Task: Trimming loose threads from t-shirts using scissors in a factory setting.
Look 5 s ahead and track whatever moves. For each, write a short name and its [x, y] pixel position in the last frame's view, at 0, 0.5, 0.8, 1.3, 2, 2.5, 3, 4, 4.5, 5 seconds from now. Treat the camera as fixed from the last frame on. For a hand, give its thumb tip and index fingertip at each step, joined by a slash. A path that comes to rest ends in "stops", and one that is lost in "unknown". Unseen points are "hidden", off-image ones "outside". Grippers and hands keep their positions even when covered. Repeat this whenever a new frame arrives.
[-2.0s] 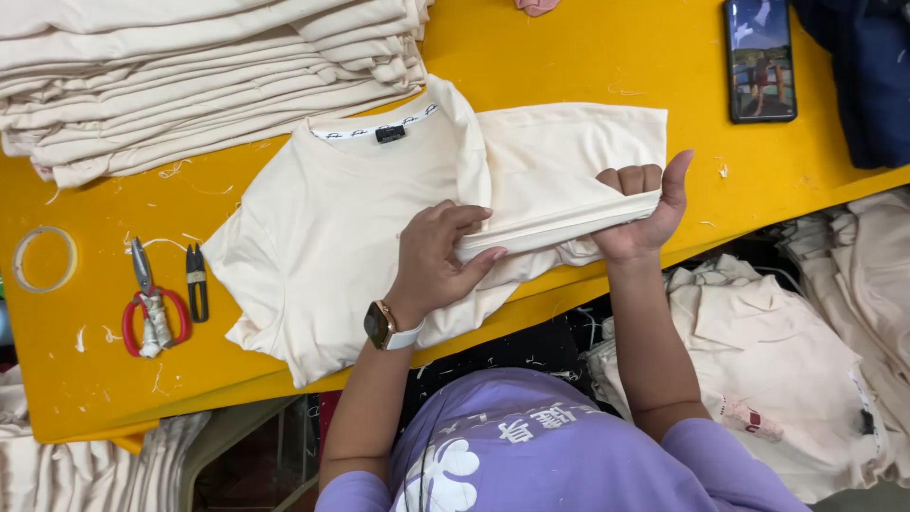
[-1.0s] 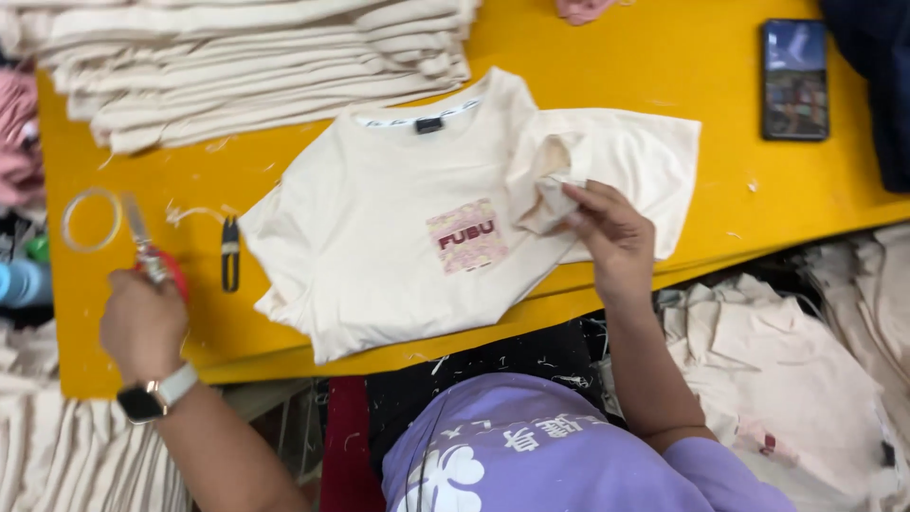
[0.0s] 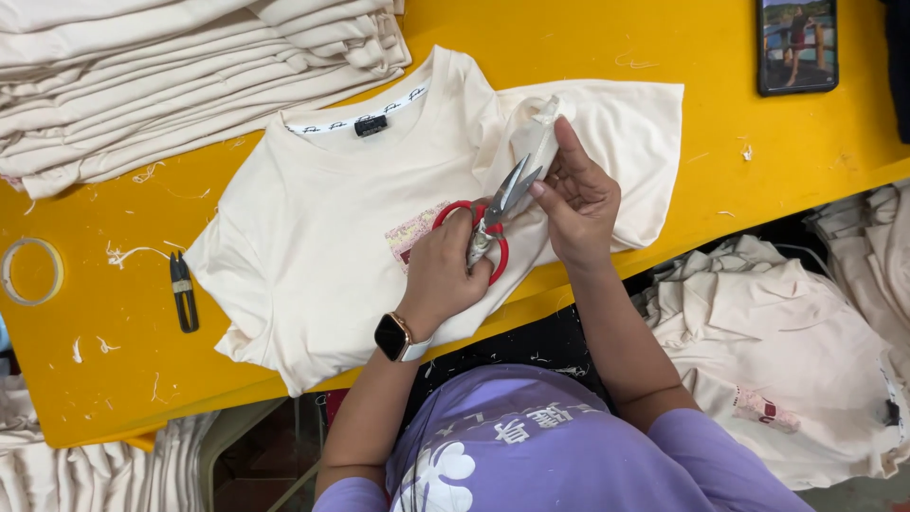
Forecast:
cream FUBU t-shirt: [412, 206] [417, 200] [413, 202] [413, 206] [414, 208] [415, 206] [417, 201] [419, 198] [415, 205] [398, 232]
red-handled scissors: [489, 222] [500, 217] [502, 215] [506, 219] [504, 229] [505, 228] [507, 219] [511, 210] [479, 236] [304, 225]
left hand: [485, 256]/[481, 228] [491, 254]/[491, 224] [498, 255]/[496, 223] [499, 258]/[502, 230] [494, 269]/[492, 231] [497, 266]/[493, 223] [500, 258]/[501, 221] [502, 247]/[502, 218] [484, 270]/[479, 243] [357, 221]/[337, 214]
right hand: [533, 185]/[567, 124] [535, 186]/[568, 129] [533, 188]/[568, 128] [534, 194]/[570, 133] [549, 184]/[585, 127] [550, 184]/[587, 124] [544, 180]/[573, 126] [541, 174]/[571, 117] [534, 195]/[563, 127] [502, 236]/[529, 165]

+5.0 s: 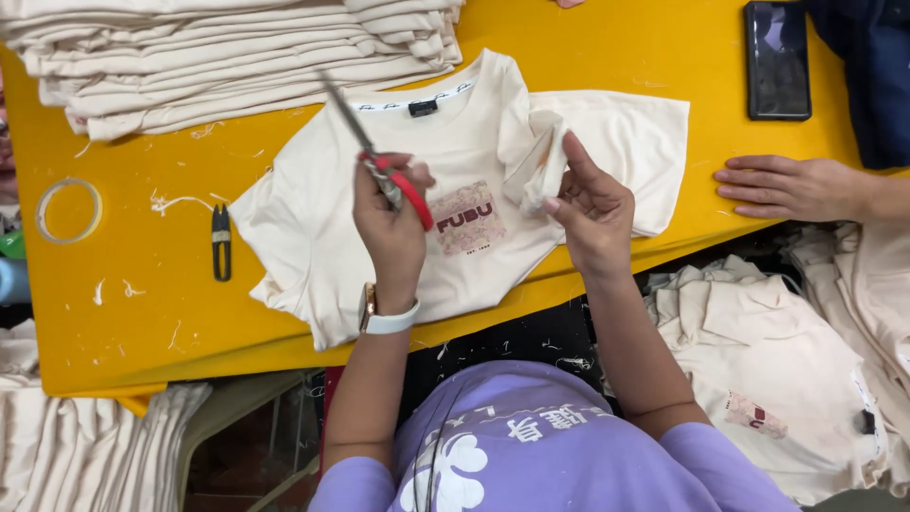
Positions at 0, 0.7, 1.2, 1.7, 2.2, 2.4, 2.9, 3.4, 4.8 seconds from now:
red-handled scissors: [377, 162] [505, 248] [508, 242] [509, 245] [509, 246] [511, 241] stops
left hand: [422, 166]/[404, 159] [494, 287]/[492, 260] [498, 283]/[498, 256] [498, 282]/[498, 256] [498, 285]/[499, 258] [500, 278]/[499, 252] [502, 285]/[500, 255] [501, 283]/[498, 255] [511, 282]/[506, 252]
right hand: [540, 200]/[573, 135] [545, 215]/[586, 148] [546, 209]/[582, 151] [550, 205]/[580, 153] [553, 202]/[577, 157] [542, 212]/[576, 152] [544, 213]/[575, 152] [543, 208]/[570, 150] [539, 214]/[567, 150]

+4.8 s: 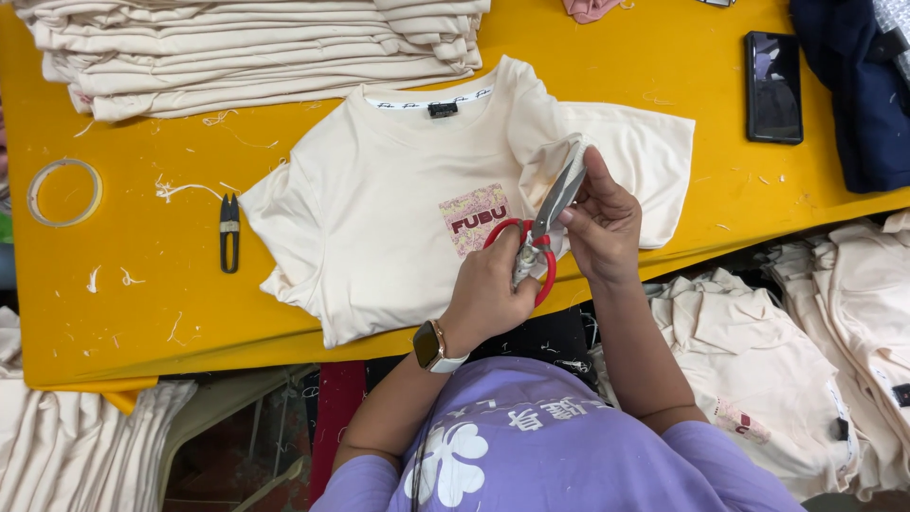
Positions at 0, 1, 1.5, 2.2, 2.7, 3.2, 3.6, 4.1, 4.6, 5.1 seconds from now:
cream FUBU t-shirt: [455, 192] [456, 191] [455, 190] [454, 189] [479, 183] [478, 209] [465, 187] [445, 179] [460, 167] [451, 166]
red-handled scissors: [535, 236] [532, 243] [532, 238] [535, 233] [173, 186] [172, 199] stops
left hand: [530, 280]/[527, 250] [523, 284]/[522, 259] [523, 278]/[525, 251] [527, 272]/[528, 247] [200, 209]/[175, 193] [290, 185]/[281, 170] [273, 175]/[254, 158] [242, 124]/[219, 129] unknown
right hand: [559, 215]/[591, 154] [571, 205]/[594, 162] [566, 207]/[595, 154] [561, 211]/[593, 149] [820, 124]/[829, 119] [435, 171]/[434, 138] [452, 90]/outside [354, 215]/[366, 128] [343, 219]/[341, 130] [353, 233]/[355, 135]

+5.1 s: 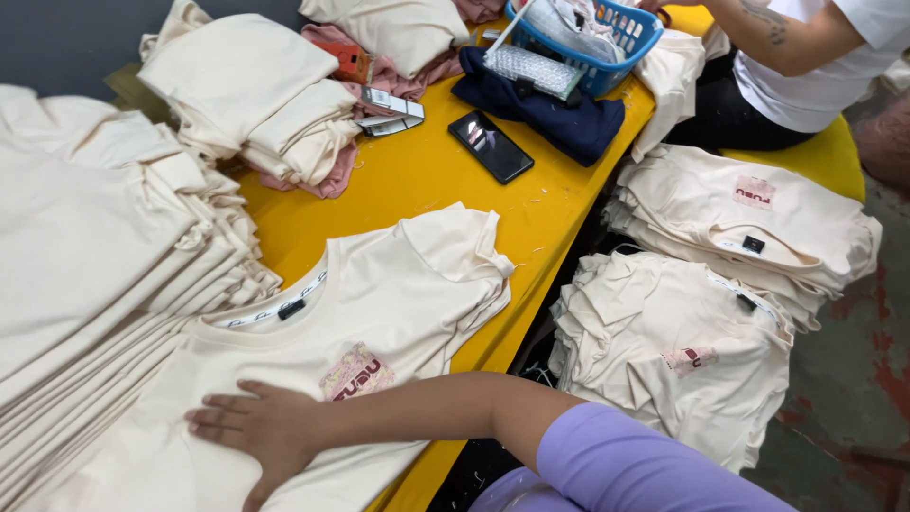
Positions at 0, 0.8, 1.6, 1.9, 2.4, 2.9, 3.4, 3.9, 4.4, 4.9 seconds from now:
cream FUBU t-shirt: [313, 363] [342, 378] [348, 371] [348, 368] [344, 375] [340, 374] [345, 382] [346, 405] [352, 390] [350, 390]
left hand: [149, 390]/[144, 410] [232, 432]/[226, 399] [284, 373]/[302, 357] [351, 469]/[340, 458] [326, 510]/outside outside/[244, 474] outside/[263, 480] outside/[329, 500] outside/[351, 497] [263, 454]/[318, 402]
right hand: outside/[190, 428] [297, 299]/[284, 278] [408, 383]/[414, 386] [394, 375]/[398, 375] [418, 376]/[423, 373] [454, 313]/[408, 318] [460, 305]/[410, 312] [477, 314]/[479, 358] [424, 359]/[394, 353] [372, 367]/[383, 368]

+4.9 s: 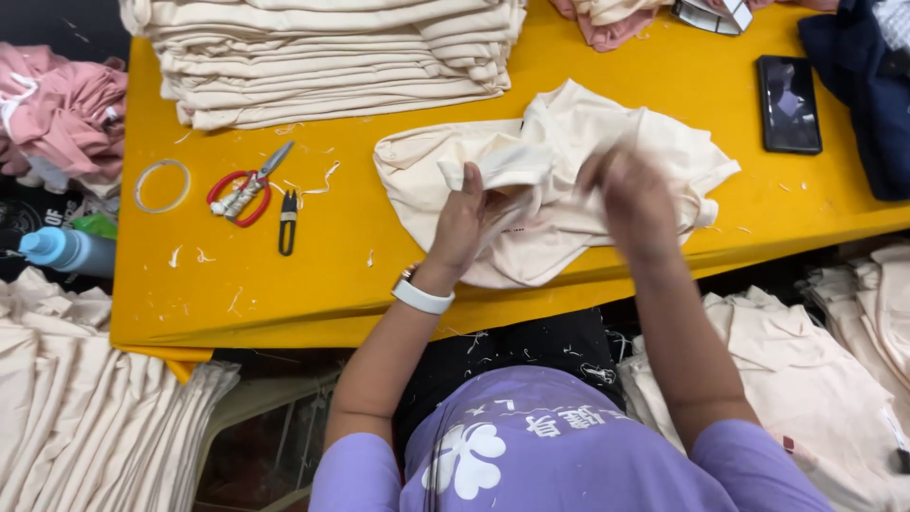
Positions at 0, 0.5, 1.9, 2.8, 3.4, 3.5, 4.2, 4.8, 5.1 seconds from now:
cream FUBU t-shirt: [555, 178] [561, 166] stops
red-handled scissors: [253, 185] [249, 187] [500, 246] [527, 248] [529, 240] [529, 237] [529, 234] [517, 250] [513, 254]
left hand: [475, 165]/[519, 172] [281, 190]/[277, 163] [505, 273]/[500, 243] [522, 279]/[521, 251] [526, 276]/[524, 249] [527, 274]/[524, 246] [528, 269]/[526, 241] [509, 282]/[510, 253] [506, 282]/[505, 255]
right hand: [608, 159]/[606, 173] [674, 136]/[712, 74] [555, 218]/[586, 157] [555, 223]/[588, 163] [553, 226]/[583, 166] [550, 228]/[580, 167] [548, 229]/[575, 168] [558, 206]/[566, 170] [548, 208]/[573, 155]

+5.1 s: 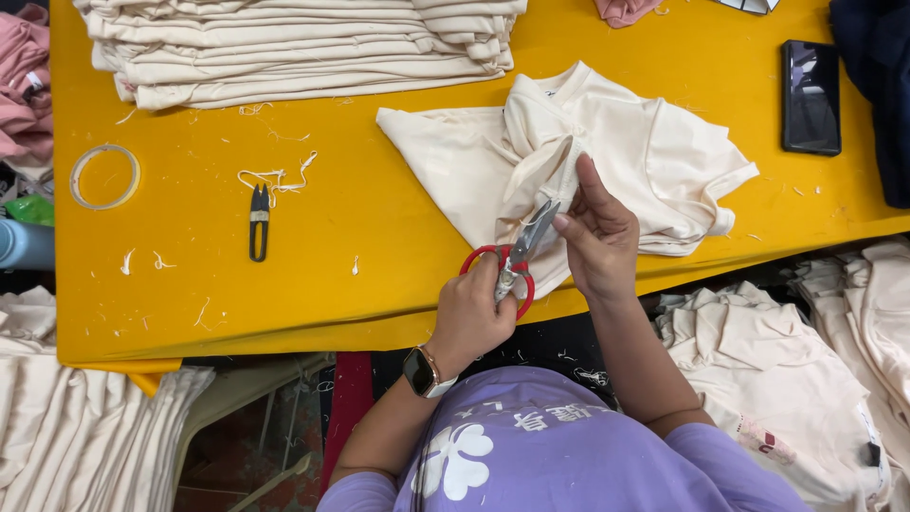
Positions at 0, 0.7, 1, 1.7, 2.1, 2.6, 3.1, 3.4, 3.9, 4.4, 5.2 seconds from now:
red-handled scissors: [512, 265] [521, 259] [525, 252] [521, 256] [520, 255] [517, 251] [521, 250] [521, 253] [526, 255] [529, 253] [520, 259]
left hand: [504, 294]/[503, 263] [513, 296]/[514, 261] [518, 294]/[516, 255] [514, 294]/[517, 259] [514, 293]/[513, 257] [511, 291]/[509, 254] [516, 288]/[515, 254] [514, 292]/[515, 263] [522, 293]/[522, 264] [527, 293]/[527, 259] [519, 295]/[513, 270]
right hand: [554, 218]/[585, 160] [557, 216]/[589, 165] [554, 222]/[586, 168] [551, 223]/[583, 169] [550, 222]/[579, 170] [550, 223]/[581, 165] [543, 228]/[574, 171] [554, 221]/[580, 177] [555, 223]/[578, 181] [548, 232]/[576, 180] [556, 222]/[576, 170]

